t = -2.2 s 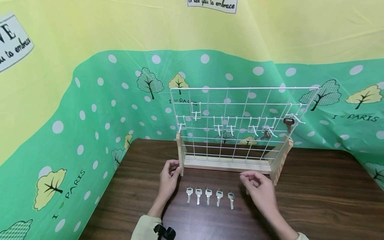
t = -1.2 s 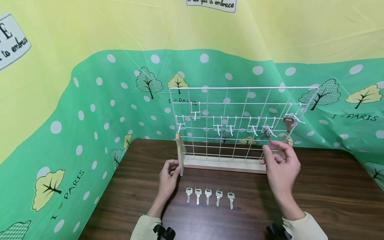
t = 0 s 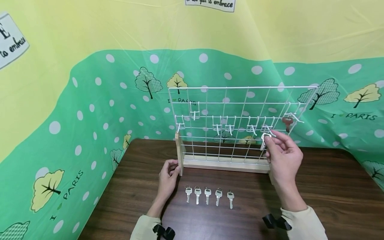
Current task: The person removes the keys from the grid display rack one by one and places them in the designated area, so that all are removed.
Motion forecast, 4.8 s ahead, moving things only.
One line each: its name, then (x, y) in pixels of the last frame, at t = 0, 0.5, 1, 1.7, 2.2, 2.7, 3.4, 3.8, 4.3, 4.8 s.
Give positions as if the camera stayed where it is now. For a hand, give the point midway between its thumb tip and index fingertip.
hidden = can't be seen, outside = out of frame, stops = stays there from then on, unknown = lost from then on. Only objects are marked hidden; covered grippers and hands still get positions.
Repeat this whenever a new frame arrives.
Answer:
silver key with ring: (264, 140) (266, 141) (267, 143) (269, 146) (263, 158) (261, 168) (254, 182) (252, 189) (245, 194) (240, 198)
right hand: (275, 134) (275, 136) (277, 138) (279, 142) (274, 152) (270, 163) (263, 177) (259, 183) (252, 189) (248, 193)

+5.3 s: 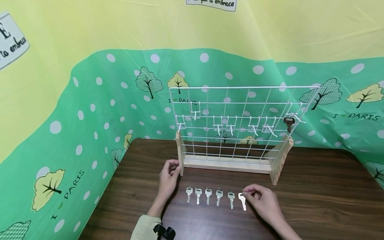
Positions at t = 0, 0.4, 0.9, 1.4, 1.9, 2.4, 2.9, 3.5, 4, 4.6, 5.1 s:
right hand: (249, 194) (250, 196) (248, 198) (247, 198) (247, 197) (247, 195) (252, 187) (264, 176) (278, 164) (299, 138) (301, 125)

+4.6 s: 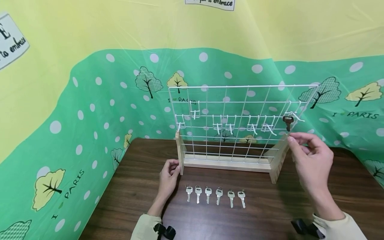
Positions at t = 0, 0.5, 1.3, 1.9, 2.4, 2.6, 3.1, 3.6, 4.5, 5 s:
silver key with ring: (288, 122) (288, 123) (289, 125) (291, 128) (293, 130) (295, 131) (297, 134) (290, 148) (276, 174) (268, 185)
right hand: (299, 136) (300, 123) (301, 121) (302, 119) (304, 123) (306, 123) (308, 127) (300, 142) (285, 167) (276, 178)

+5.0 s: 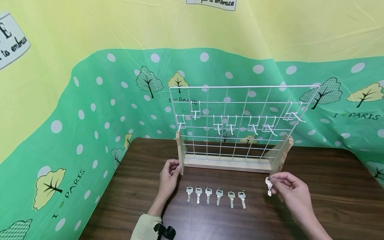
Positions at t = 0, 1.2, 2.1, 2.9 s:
silver key with ring: (269, 185) (256, 198) stops
right hand: (276, 179) (263, 193) (268, 196) (263, 199)

